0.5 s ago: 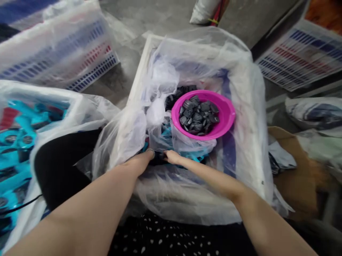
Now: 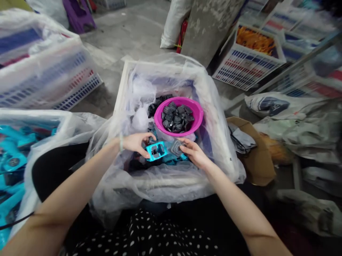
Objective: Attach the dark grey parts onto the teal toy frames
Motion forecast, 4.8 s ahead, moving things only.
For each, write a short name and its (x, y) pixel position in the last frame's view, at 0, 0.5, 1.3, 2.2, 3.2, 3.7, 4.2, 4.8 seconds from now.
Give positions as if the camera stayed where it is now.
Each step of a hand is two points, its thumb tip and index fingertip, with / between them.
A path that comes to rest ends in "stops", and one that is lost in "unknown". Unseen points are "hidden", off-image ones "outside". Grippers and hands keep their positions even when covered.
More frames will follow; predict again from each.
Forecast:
teal toy frame: (157, 151) (157, 162) (139, 158) (141, 166) (147, 166) (144, 162) (132, 153) (149, 162)
dark grey cover piece: (177, 148) (175, 140) (145, 160) (143, 172) (149, 165) hidden hidden hidden
dark grey cover piece: hidden hidden hidden hidden hidden hidden (161, 114) (156, 160)
left hand: (150, 158)/(157, 142) (161, 177)/(141, 140) (146, 168)/(123, 139) (139, 179)/(140, 148) (140, 156)/(146, 146) (138, 149)/(141, 147) (124, 142)/(131, 145) (140, 144)/(151, 149)
right hand: (178, 146)/(175, 142) (179, 142)/(174, 139) (139, 175)/(145, 147) (135, 194)/(145, 153) (147, 174)/(149, 151) (146, 145)/(141, 133) (156, 112)/(156, 114) (153, 169)/(159, 148)

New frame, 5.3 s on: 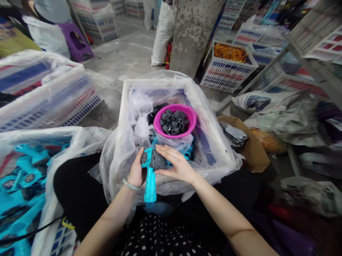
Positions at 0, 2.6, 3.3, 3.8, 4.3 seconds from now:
teal toy frame: hidden (156, 150) (147, 144) (151, 150) (165, 167)
dark grey cover piece: hidden hidden hidden (170, 126) (169, 152)
left hand: (145, 146)/(152, 150) (159, 146)/(153, 139) (150, 146)/(140, 136) (151, 145)/(150, 144) (169, 165)/(164, 148)
right hand: (157, 175)/(154, 149) (159, 146)/(156, 150) (151, 146)/(150, 142) (169, 126)/(169, 123) (169, 165)/(164, 145)

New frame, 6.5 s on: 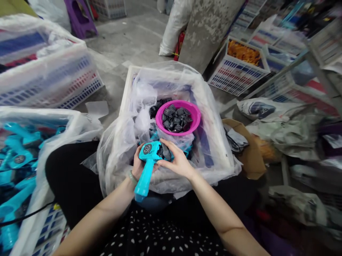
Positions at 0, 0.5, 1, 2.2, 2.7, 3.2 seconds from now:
teal toy frame: (149, 159) (150, 163) (153, 168) hidden hidden hidden
teal toy frame: hidden hidden hidden hidden (168, 143) (144, 134)
left hand: (147, 144)/(151, 148) (142, 146)/(144, 149) (162, 155)/(160, 142) unknown
right hand: (156, 163)/(158, 142) (146, 167)/(158, 145) (152, 161)/(154, 141) unknown

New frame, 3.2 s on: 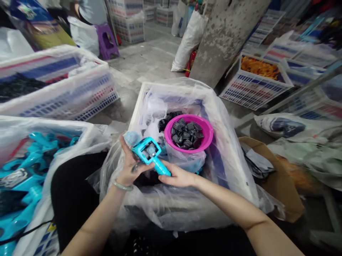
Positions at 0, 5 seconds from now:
teal toy frame: (150, 153) (154, 189)
right hand: (158, 178)/(158, 172) (164, 196)/(174, 166)

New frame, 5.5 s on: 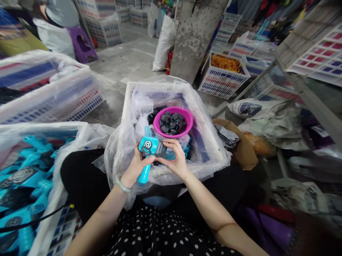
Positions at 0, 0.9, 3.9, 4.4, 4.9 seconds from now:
teal toy frame: (148, 151) (139, 149) hidden hidden hidden
dark grey cover piece: (161, 149) (152, 148) hidden hidden hidden
left hand: (155, 156)/(146, 142) (143, 149)/(141, 132) (144, 144)/(121, 125) (136, 137)/(116, 121) (133, 134)/(133, 129)
right hand: (156, 157)/(161, 144) (145, 160)/(147, 137) (149, 140)/(146, 141) unknown

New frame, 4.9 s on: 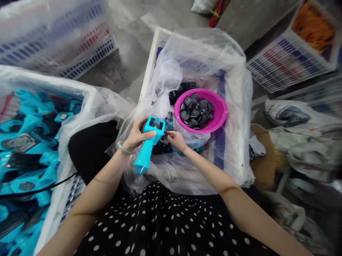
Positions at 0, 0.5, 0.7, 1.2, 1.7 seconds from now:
teal toy frame: (151, 137) (169, 159) (169, 167) (168, 173) (173, 165)
dark grey cover piece: hidden (186, 151) (180, 159) (178, 165) hidden
left hand: (158, 135)/(155, 121) (176, 167)/(175, 139) (176, 173)/(175, 142) (173, 177)/(174, 148) (179, 177)/(182, 149)

